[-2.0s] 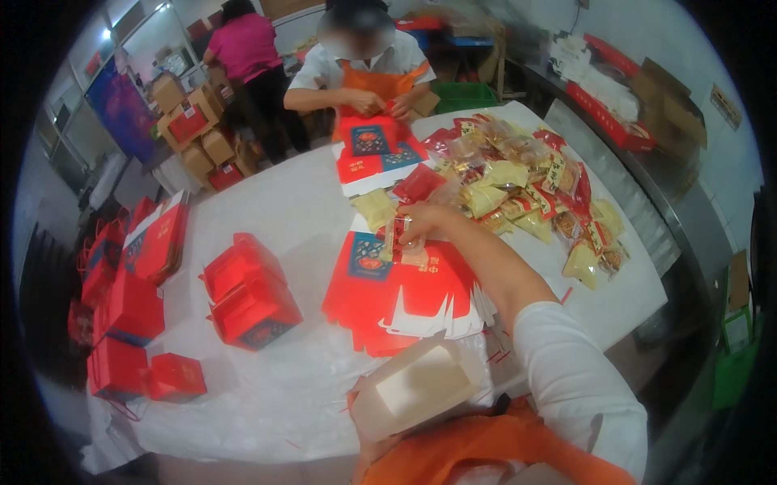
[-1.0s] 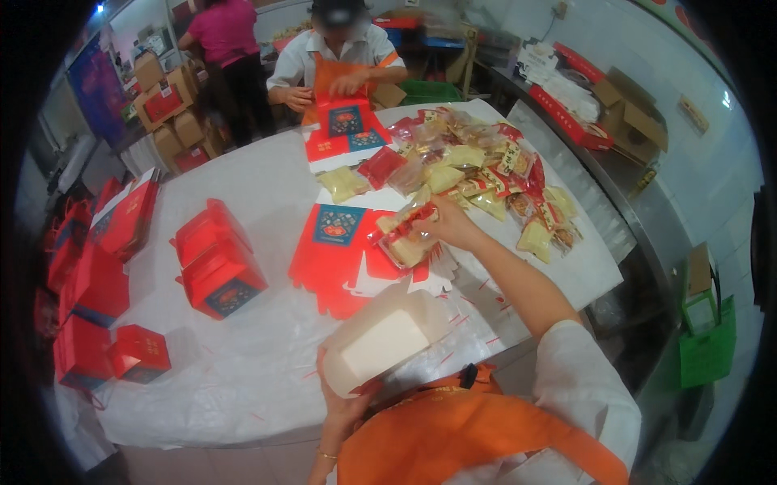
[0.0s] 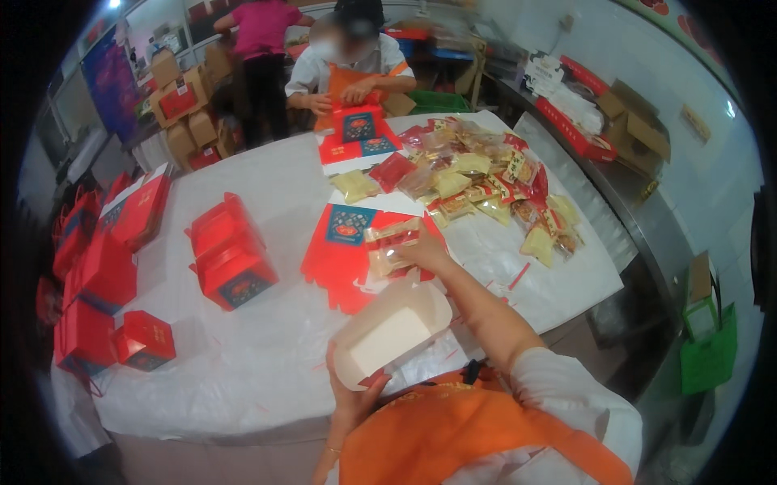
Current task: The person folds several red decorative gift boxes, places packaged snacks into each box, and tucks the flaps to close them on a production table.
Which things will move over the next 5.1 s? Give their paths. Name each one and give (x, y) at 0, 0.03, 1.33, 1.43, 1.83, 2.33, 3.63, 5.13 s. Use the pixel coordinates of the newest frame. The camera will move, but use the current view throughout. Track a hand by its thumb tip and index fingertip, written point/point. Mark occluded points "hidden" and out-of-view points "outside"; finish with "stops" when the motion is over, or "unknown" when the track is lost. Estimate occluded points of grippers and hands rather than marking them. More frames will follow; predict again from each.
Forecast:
bunch of clear wrapped snack packets: (392, 249) (387, 251) (381, 346) (380, 345) (395, 336) (387, 330) (394, 348) hidden
left hand: (390, 376)/(338, 337) (390, 375)/(340, 337) (403, 368)/(342, 332) (404, 369)/(342, 331) (397, 369)/(340, 329) (379, 364)/(339, 320) (380, 367)/(337, 332) (358, 348)/(350, 349)
right hand: (391, 252)/(406, 222) (389, 256)/(402, 223) (400, 321)/(371, 256) (398, 322)/(375, 257) (476, 296)/(444, 254) (427, 346)/(415, 297) (411, 329)/(384, 329) (424, 336)/(405, 313)

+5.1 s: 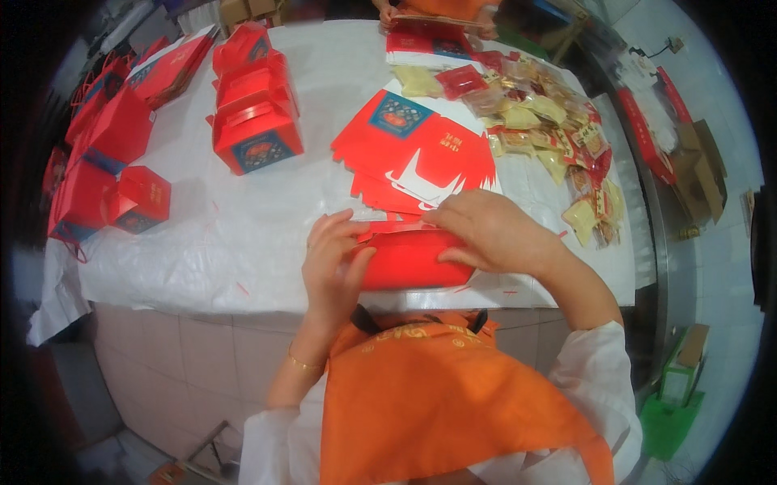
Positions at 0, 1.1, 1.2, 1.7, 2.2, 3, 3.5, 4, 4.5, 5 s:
left hand: (367, 250)/(359, 248) (397, 253)/(402, 235) (393, 254)/(399, 233) (393, 257)/(395, 234) (392, 248)/(396, 229) (375, 227)/(381, 210) (352, 271)/(352, 247) (346, 258)/(345, 256) (347, 251)/(342, 246) (356, 266)/(366, 233)
right hand: (446, 260)/(435, 226) (434, 254)/(424, 237) (441, 253)/(426, 235) (441, 253)/(432, 234) (436, 246)/(425, 231) (416, 257)/(408, 247) (392, 260)/(387, 256) (385, 256)/(364, 244) (376, 260)/(368, 250) (377, 261)/(372, 256)

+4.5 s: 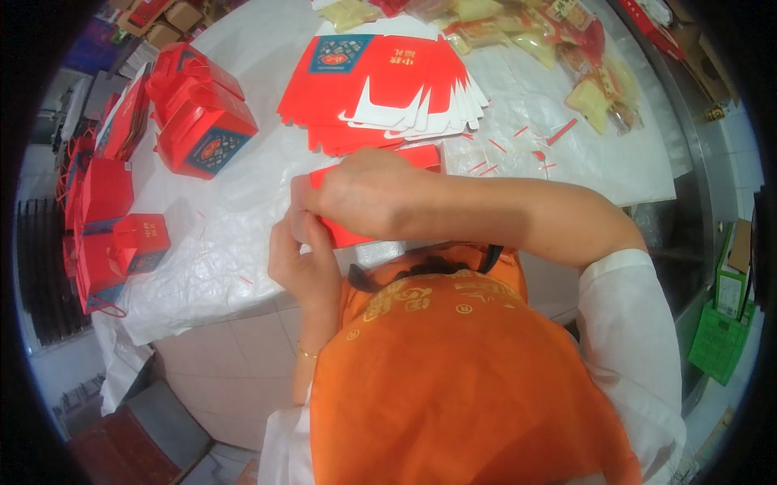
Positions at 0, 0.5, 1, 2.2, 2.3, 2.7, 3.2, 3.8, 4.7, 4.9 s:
red gable gift box: (374, 199) (374, 199) (380, 200) (386, 204) (388, 204) (396, 199) (371, 159) (418, 158) (375, 189) (376, 188)
left hand: (311, 215)/(305, 210) (319, 227)/(312, 191) (311, 219)/(310, 202) (326, 222)/(323, 216) (326, 222)/(324, 211) (332, 218)/(331, 213) (290, 206)/(278, 183) (408, 200)/(344, 151) (315, 181)/(313, 182) (314, 183)/(311, 178)
right hand: (333, 215)/(326, 206) (339, 216)/(336, 211) (346, 215)/(341, 206) (394, 204)/(404, 200) (390, 204)/(406, 198) (384, 203)/(404, 195) (405, 151)/(380, 140) (427, 213)/(419, 168) (333, 187)/(338, 181) (336, 184)/(337, 180)

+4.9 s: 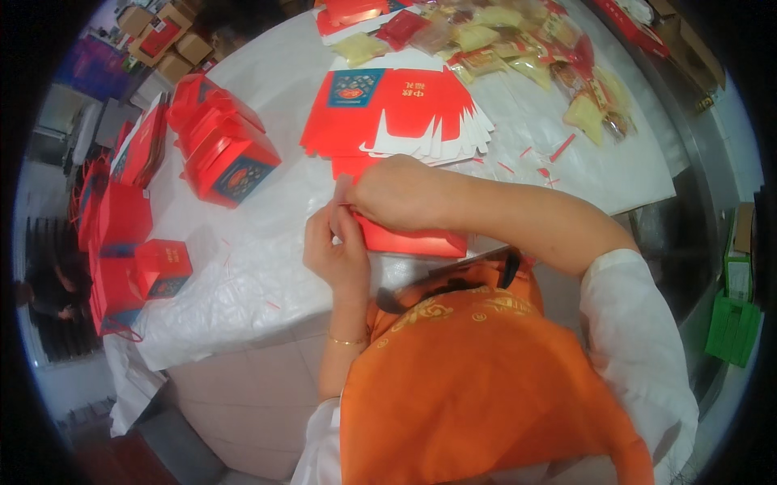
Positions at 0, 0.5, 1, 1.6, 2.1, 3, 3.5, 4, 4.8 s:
red gable gift box: (401, 211) (407, 212) (413, 217) (410, 210) (407, 212) (407, 219) (414, 218) (264, 198) (243, 195)
left hand: (343, 208)/(340, 204) (350, 215)/(345, 195) (350, 216)/(349, 212) (350, 238)/(341, 216) (380, 237)/(341, 185) (346, 232)/(345, 226) (406, 220)/(404, 215) (243, 196)/(237, 192) (298, 200)/(296, 172)
right hand: (364, 208)/(364, 206) (367, 212)/(373, 211) (379, 217)/(390, 210) (399, 216)/(413, 205) (442, 149)/(420, 121) (467, 203)/(473, 204) (486, 205)/(481, 162) (476, 210)/(467, 182) (233, 100)/(232, 100)

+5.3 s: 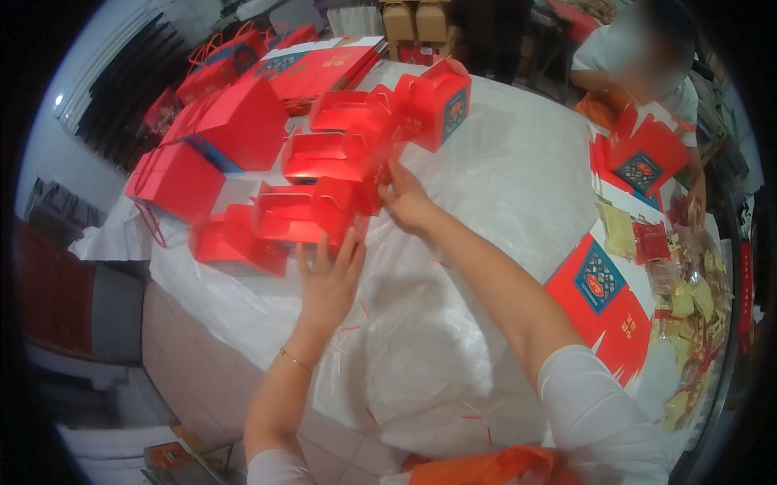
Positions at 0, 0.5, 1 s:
red gable gift box: (308, 215) (298, 202) (298, 202)
left hand: (352, 267)/(359, 245) (362, 269)/(365, 247) (538, 297)/(527, 273)
right hand: (377, 194)/(386, 164) (488, 362)/(480, 339) (593, 375)/(618, 355)

